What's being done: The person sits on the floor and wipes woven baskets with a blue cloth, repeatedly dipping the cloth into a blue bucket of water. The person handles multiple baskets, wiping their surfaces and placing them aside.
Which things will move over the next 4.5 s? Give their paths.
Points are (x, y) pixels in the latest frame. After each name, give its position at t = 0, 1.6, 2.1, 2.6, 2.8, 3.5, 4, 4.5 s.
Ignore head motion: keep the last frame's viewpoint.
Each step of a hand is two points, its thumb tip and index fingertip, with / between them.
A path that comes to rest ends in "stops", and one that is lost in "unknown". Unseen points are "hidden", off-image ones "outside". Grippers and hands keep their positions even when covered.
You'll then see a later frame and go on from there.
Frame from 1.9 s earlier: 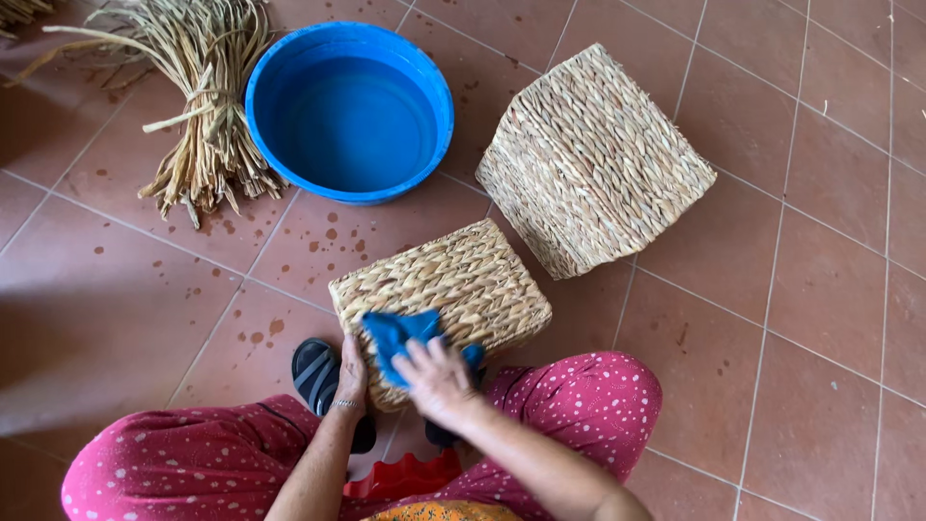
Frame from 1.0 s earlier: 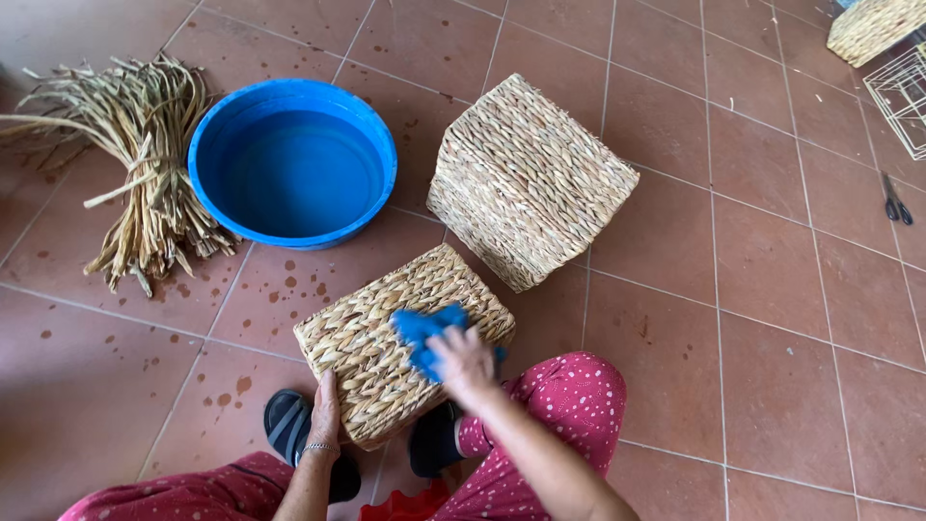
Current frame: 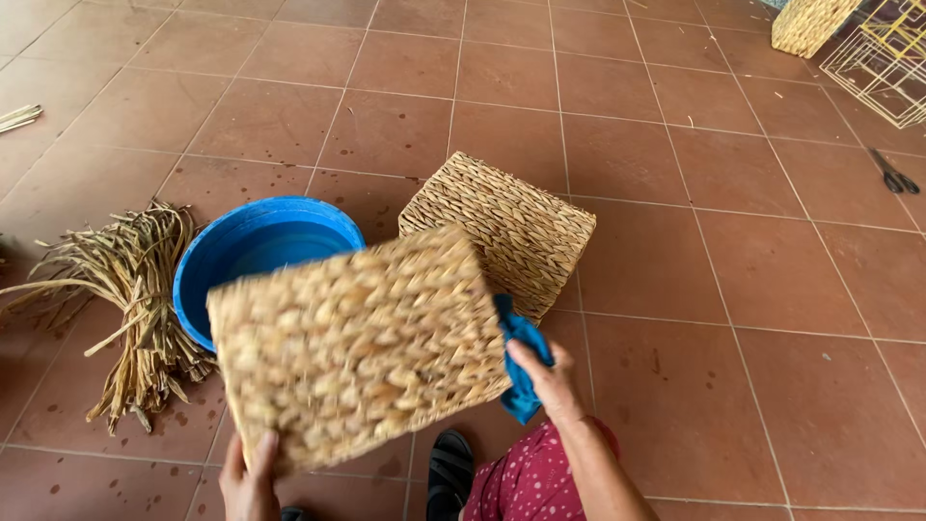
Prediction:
blue cloth: (524, 362) (434, 272) (373, 299) (313, 326) (289, 336) (333, 341) (352, 328) (345, 305)
small woven basket: (359, 347) (463, 198) stops
left hand: (273, 423)/(264, 400) (240, 425)/(231, 411) outside outside unknown
right hand: (513, 346)/(512, 342) (469, 241)/(442, 235) unknown

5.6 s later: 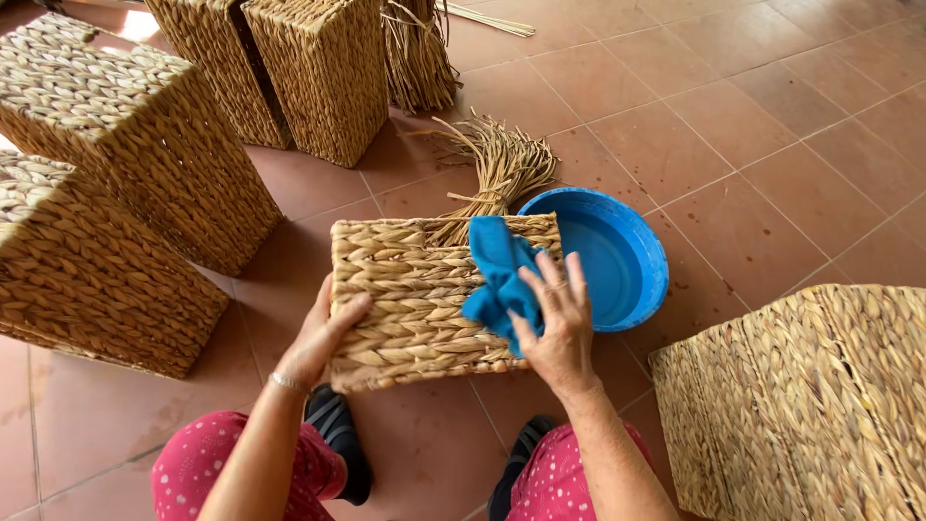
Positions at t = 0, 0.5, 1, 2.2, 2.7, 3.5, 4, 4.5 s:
blue cloth: (501, 282) (394, 316) (469, 278) (587, 290) (575, 305) (586, 304) (585, 299) (616, 314)
woven basket with handle cutouts: (441, 301) (462, 295) (441, 301) (362, 312) (363, 305) (366, 294) stops
left hand: (367, 295)/(355, 265) (364, 326)/(341, 290) (357, 316)/(339, 291) (294, 297)/(276, 280) unknown
right hand: (515, 309)/(530, 268) (362, 380)/(369, 331) (426, 317)/(435, 306) (597, 279)/(606, 272) (543, 335)/(552, 307) (612, 283)/(605, 285) (606, 290)/(588, 288) (645, 296)/(607, 267)

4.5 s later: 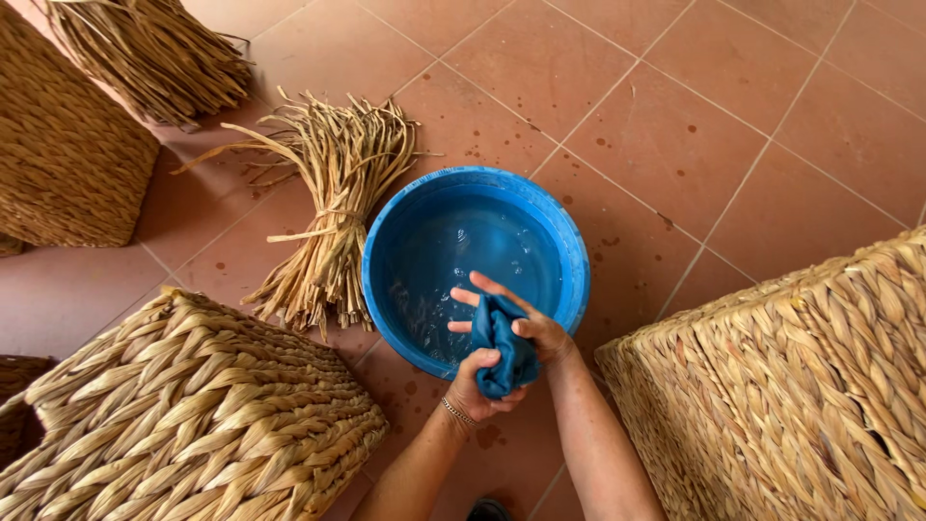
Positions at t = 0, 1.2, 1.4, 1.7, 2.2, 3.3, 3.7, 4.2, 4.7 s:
blue cloth: (503, 344) (510, 315) (511, 314) (517, 313) (516, 309) (519, 350) (505, 320) (483, 307) (469, 379)
left hand: (496, 354)/(525, 358) (526, 344)/(491, 303) (497, 349)/(473, 296) (487, 348)/(480, 335) (473, 334)/(478, 341) (539, 396)/(531, 361) (529, 352)/(509, 335) (515, 350)/(500, 333) (482, 421)/(474, 380)
right hand: (523, 325)/(474, 281) (511, 282)/(509, 262) (522, 286)/(521, 260) (534, 284)/(532, 262) (538, 283)/(537, 259) (496, 336)/(494, 324) (484, 285)/(491, 286) (532, 280)/(536, 251) (512, 372)/(508, 342)

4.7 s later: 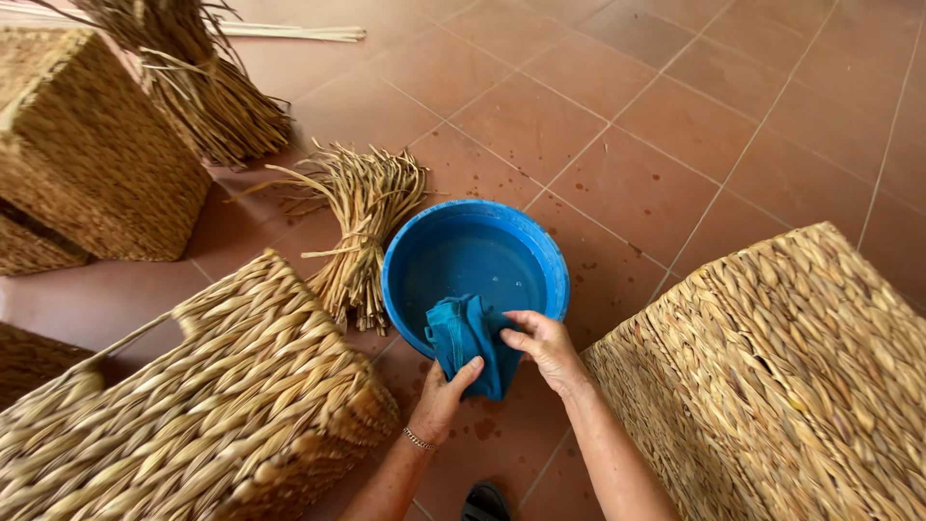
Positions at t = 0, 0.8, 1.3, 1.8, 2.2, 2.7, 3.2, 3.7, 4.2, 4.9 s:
blue cloth: (470, 340) (472, 438) (445, 406) (435, 438) (283, 358) (135, 515) (261, 408) (403, 380) outside outside
woven basket with handle cutouts: (203, 398) (203, 398) (203, 398) (203, 398) (268, 369) (324, 351) (317, 372) (333, 418) (346, 374) (338, 376)
left hand: (481, 366)/(474, 345) (467, 455)/(444, 373) (432, 393)/(423, 352) outside (106, 520)/(24, 487) outside/(99, 503) outside/(122, 518) outside outside outside
right hand: (504, 332)/(500, 315) (498, 365)/(503, 350) (546, 464)/(526, 431) (473, 460)/(491, 365) (267, 425)/(277, 338) outside (205, 512)/(224, 422) (382, 374)/(378, 339) outside outside

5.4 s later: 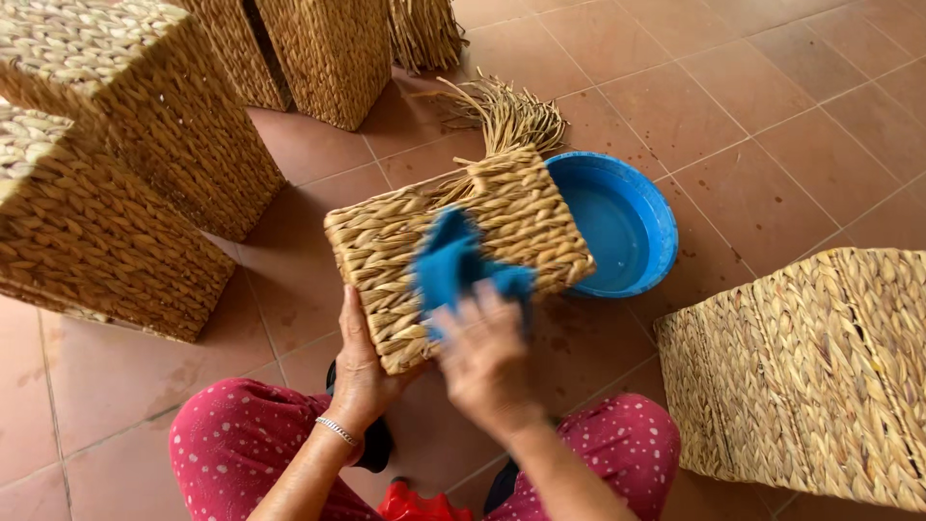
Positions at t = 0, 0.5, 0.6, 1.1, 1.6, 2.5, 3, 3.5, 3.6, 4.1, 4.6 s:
blue cloth: (460, 275) (517, 254) (516, 246) (449, 269) (491, 245) (472, 244) (445, 253) (357, 294) (354, 298) (362, 271) (469, 261)
woven basket with handle cutouts: (451, 256) (422, 253) (419, 257) (406, 240) (403, 241) (397, 248) (374, 253) (399, 252) (392, 257) (386, 253) (368, 273)
left hand: (420, 364)/(341, 290) (402, 346)/(345, 282) (400, 347)/(343, 284) (382, 350)/(327, 288) (372, 339)/(339, 267) (356, 326)/(332, 258) (337, 317)/(306, 272) (364, 327)/(351, 283) (361, 336)/(347, 287) (348, 363)/(300, 288) (366, 374)/(338, 314)
right hand: (445, 343)/(440, 315) (514, 268)/(515, 246) (502, 262)/(506, 241) (450, 294)/(452, 269) (464, 276)/(480, 247) (443, 279)/(456, 249) (415, 295)/(427, 265) (330, 348)/(329, 325) (344, 359)/(342, 332) (316, 332)/(323, 308) (463, 218)/(467, 202)

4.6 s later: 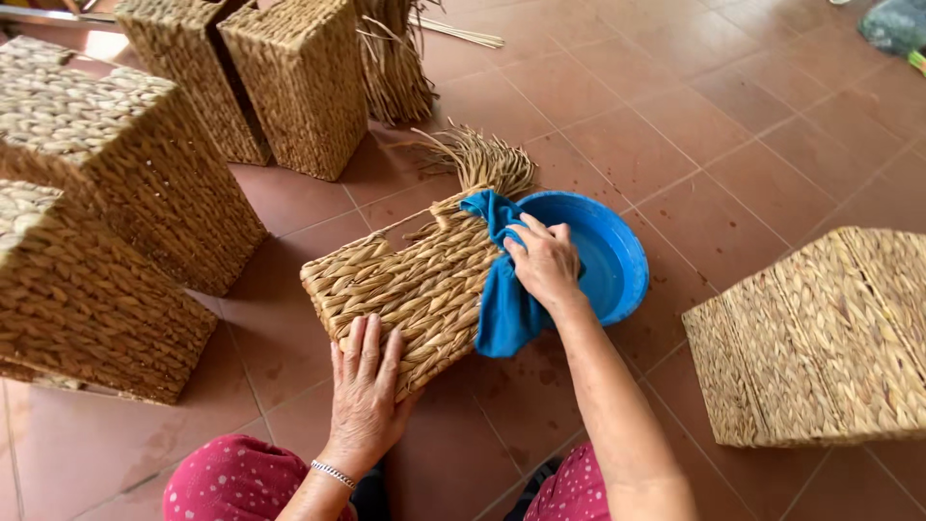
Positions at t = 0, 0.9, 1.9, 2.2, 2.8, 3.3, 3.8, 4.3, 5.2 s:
blue cloth: (506, 275) (533, 273) (485, 367) (584, 403) (679, 438) (631, 358) (604, 383) (505, 380) (480, 366)
woven basket with handle cutouts: (412, 294) (388, 307) (336, 315) (442, 342) (551, 362) (549, 370) (553, 373) (562, 363) (564, 361)
left hand: (419, 389)/(395, 330) (338, 410)/(304, 344) (224, 366)/(188, 315) (318, 367)/(306, 333) (452, 344)/(434, 333) (449, 372)/(434, 356) (453, 377)/(436, 356) (443, 370)/(439, 354) (451, 386)/(448, 363)
right hand: (499, 236)/(501, 222) (552, 246)/(539, 236) (501, 328)/(493, 325) (602, 365)/(600, 362) (702, 416)/(708, 412) (587, 376)/(603, 355) (606, 385)/(601, 374) (474, 428)/(482, 403) (451, 412)/(463, 381)

